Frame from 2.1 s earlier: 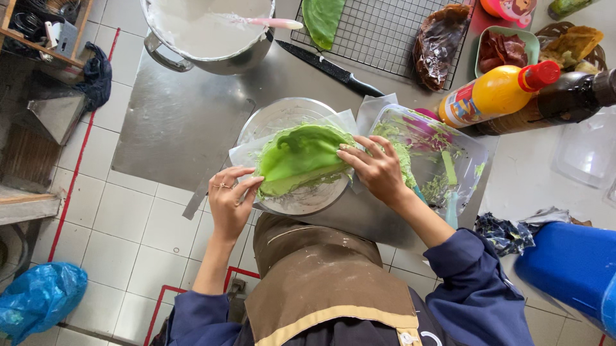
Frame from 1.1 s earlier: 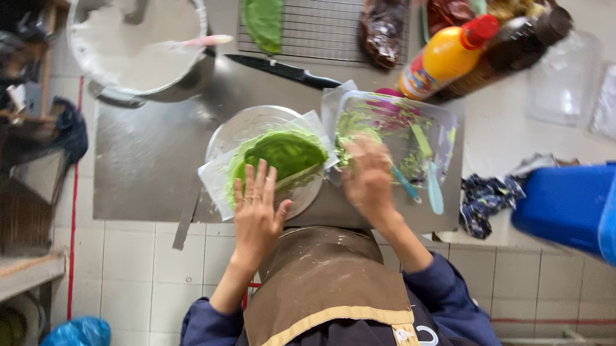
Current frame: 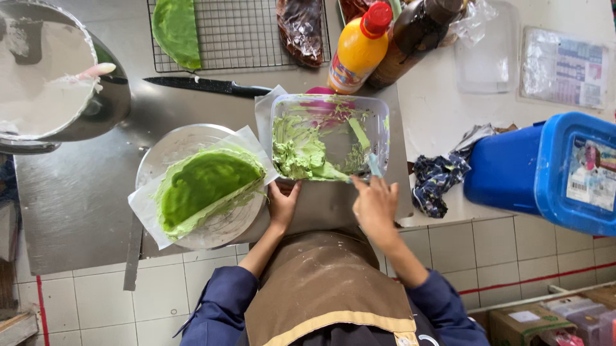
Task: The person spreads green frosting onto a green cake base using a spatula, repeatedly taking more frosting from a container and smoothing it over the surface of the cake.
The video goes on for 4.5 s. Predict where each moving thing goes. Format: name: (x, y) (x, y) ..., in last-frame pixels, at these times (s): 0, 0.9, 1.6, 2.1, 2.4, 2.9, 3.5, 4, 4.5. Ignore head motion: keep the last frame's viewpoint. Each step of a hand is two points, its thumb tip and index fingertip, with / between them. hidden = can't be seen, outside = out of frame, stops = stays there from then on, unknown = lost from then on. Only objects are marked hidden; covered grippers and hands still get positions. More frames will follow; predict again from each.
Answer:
teal-handled silicone spatula: (339, 175) (334, 163) (334, 164) (238, 179) (311, 154) (350, 165) (330, 119) (312, 125) (320, 139)
left hand: (299, 183)/(282, 174) (292, 184)/(279, 175) (295, 196)/(267, 174) (277, 248)/(290, 227) (207, 256)/(223, 233) (129, 239)/(130, 226) (247, 246)/(251, 228) (297, 187)/(275, 167) (300, 183)/(269, 165)
right hand: (365, 195)/(355, 176) (352, 176)/(344, 161) (343, 179)/(341, 170) (272, 188)/(266, 183) (324, 166)/(321, 165) (363, 177)/(365, 174) (348, 125)/(345, 120) (329, 122)/(317, 119) (333, 138)/(326, 137)

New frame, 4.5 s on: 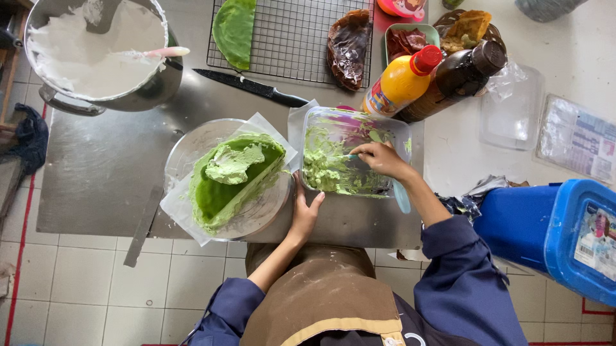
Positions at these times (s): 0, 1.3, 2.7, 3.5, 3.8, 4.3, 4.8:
green frosted cake on parchment: (237, 182) (237, 182) (237, 177) (254, 176) (253, 180) stops
round metal cake turntable: (228, 179) (228, 179) (228, 175) (243, 173) stops
teal-handled silicone spatula: (346, 155) (351, 163) (365, 171) stops
offset spatula with pale blue handle: (399, 192) (399, 192) (403, 163) (294, 182) (257, 186) (236, 205) (243, 191)
left hand: (322, 193)/(295, 171) (328, 210)/(296, 183) (160, 210)/(167, 196) (152, 197)/(188, 184) (153, 195)/(191, 182) stops
right hand: (360, 156)/(353, 155) (359, 178)/(358, 176) (406, 190)/(416, 180) (307, 200)/(309, 185) (279, 198)/(277, 183) (261, 213)/(263, 198) (264, 207)/(265, 191)

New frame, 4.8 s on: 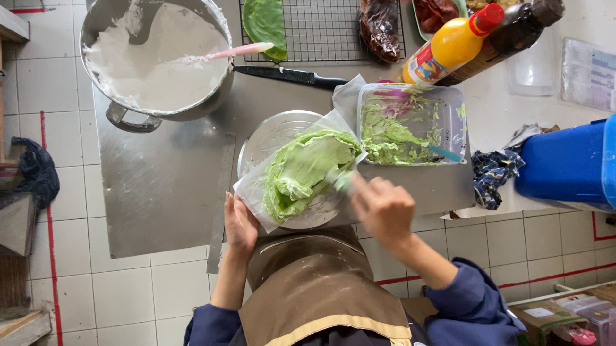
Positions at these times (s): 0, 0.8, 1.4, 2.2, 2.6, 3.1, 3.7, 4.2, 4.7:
offset spatula with pale blue handle: (340, 180) (333, 187) (323, 204) (335, 176) (324, 189) (332, 174) (328, 169) (318, 182) (330, 157)
left hand: (227, 194)/(249, 179) (230, 194)/(247, 178) (234, 190)/(245, 173) (231, 189)/(243, 172) (228, 189)/(244, 173) (226, 193)/(248, 178) (242, 203)/(261, 196) (252, 210)/(272, 204) (258, 215)/(277, 207)
right hand: (353, 193)/(352, 177) (348, 203)/(344, 184) (336, 213)/(332, 198) (344, 192)/(342, 176) (338, 201)/(336, 186) (341, 191)/(342, 177) (339, 187)/(340, 172) (334, 191)/(335, 177) (341, 173)/(343, 160)

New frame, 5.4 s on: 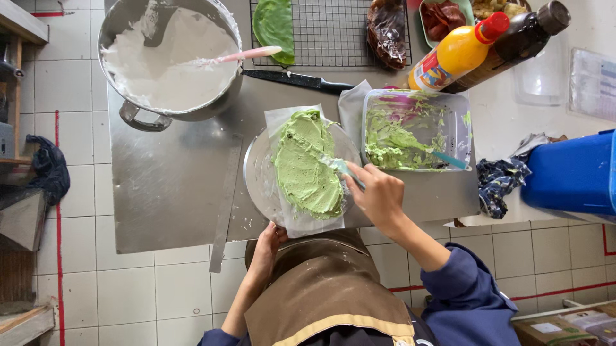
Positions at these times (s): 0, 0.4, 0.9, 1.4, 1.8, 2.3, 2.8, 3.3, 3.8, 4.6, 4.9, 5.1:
green frosted cake on parchment: (307, 163) (308, 162) (314, 164) (314, 163) (317, 165) (319, 168) (323, 169) (320, 169) (323, 169) (322, 165) stops
round metal cake turntable: (302, 173) (303, 174) (309, 173) (309, 169) (308, 168) (307, 166) (312, 168) (308, 166) (311, 166) (310, 163) stops
offset spatula with pale blue handle: (336, 164) (345, 148) (341, 149) (339, 159) (350, 181) (335, 180) (334, 178) (367, 170) (370, 187) (386, 167) (386, 168) (365, 182)
left hand: (272, 223)/(291, 219) (260, 218)/(277, 207) (258, 209)/(274, 202) (251, 198)/(267, 191) (237, 194)/(249, 179) (240, 199)/(259, 184) (248, 197)/(258, 181) (249, 204)/(262, 189) (252, 202)/(262, 187) (252, 205)/(267, 189) (251, 208)/(262, 189) (250, 206)/(261, 189)
right hand: (348, 174)/(350, 162) (352, 164)/(355, 152) (352, 157)/(351, 147) (356, 166)/(355, 153) (366, 186)/(363, 172) (346, 191)/(345, 180) (349, 187)/(349, 177) (379, 182)/(379, 167) (377, 200)/(382, 187) (394, 181)/(400, 168) (394, 184)/(402, 173) (375, 194)/(379, 182)

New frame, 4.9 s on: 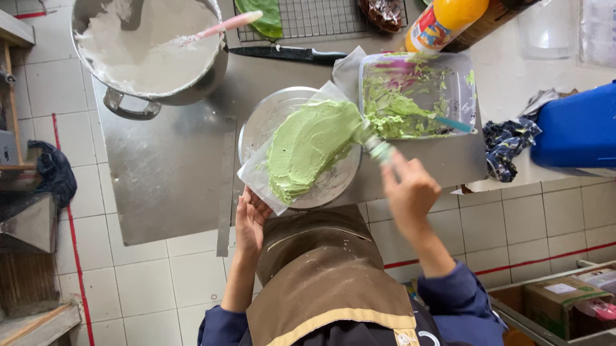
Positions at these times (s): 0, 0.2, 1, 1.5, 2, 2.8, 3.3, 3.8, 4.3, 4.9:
green frosted cake on parchment: (312, 148) (309, 148) (310, 149) (313, 150) (314, 150) (315, 151) (311, 148) (308, 147) (305, 147) (291, 145)
round metal cake turntable: (299, 148) (297, 147) (298, 148) (301, 150) (302, 149) (303, 150) (300, 148) (300, 147) (295, 144) (283, 144)
offset spatula with pale blue handle: (377, 148) (356, 165) (341, 160) (331, 177) (326, 166) (348, 160) (357, 132) (358, 131) (371, 162) (414, 158)
left hand: (241, 198)/(253, 178) (239, 196)/(251, 177) (243, 197)/(250, 176) (244, 197)/(251, 175) (245, 194)/(248, 173) (243, 189)/(248, 169) (241, 186)/(247, 166) (240, 186)/(247, 168) (232, 189)/(245, 171) (235, 200)/(246, 178)
right hand: (386, 165)/(394, 153) (366, 177)/(370, 164) (353, 174)/(355, 160) (344, 187)/(343, 176) (338, 173)/(337, 159) (363, 172)/(362, 158) (363, 145)/(367, 132) (365, 145)/(371, 131) (385, 177)/(388, 164) (416, 175)/(422, 168)

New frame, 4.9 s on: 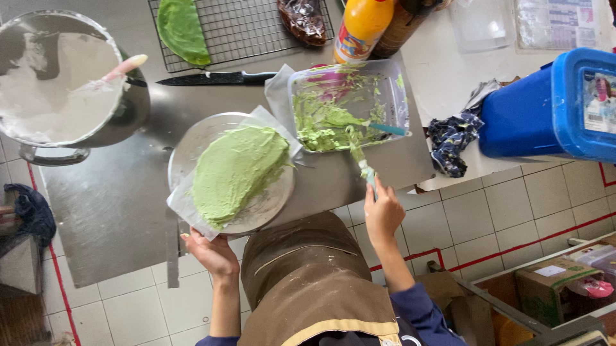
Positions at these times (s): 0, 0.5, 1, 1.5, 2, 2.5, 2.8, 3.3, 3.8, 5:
green frosted cake on parchment: (239, 173) (226, 177) (223, 174) (229, 174) (223, 175) (258, 165) (256, 164) (266, 162) (255, 154) (268, 173)
round metal cake turntable: (231, 173) (223, 180) (221, 178) (228, 179) (223, 179) (246, 170) (247, 167) (254, 165) (250, 159) (256, 163)
offset spatula with pale blue handle: (366, 170) (358, 174) (355, 184) (373, 158) (384, 196) (248, 191) (214, 222) (204, 216) (195, 211) (197, 181)
left hand: (183, 237)/(197, 211) (189, 245)/(196, 220) (203, 250)/(210, 223) (208, 245)/(207, 224) (202, 249)/(200, 225) (209, 232)/(226, 204) (210, 225)/(235, 199) (216, 215)/(239, 193) (218, 213)/(240, 190) (242, 212)/(262, 200)
right hand: (369, 186)/(375, 179) (367, 188)/(357, 187) (362, 197)/(354, 203) (375, 174)/(381, 156) (398, 219)/(400, 203) (291, 180)/(256, 174) (234, 209)/(233, 201) (224, 225)/(222, 216) (215, 202)/(215, 197) (204, 163)/(206, 161)

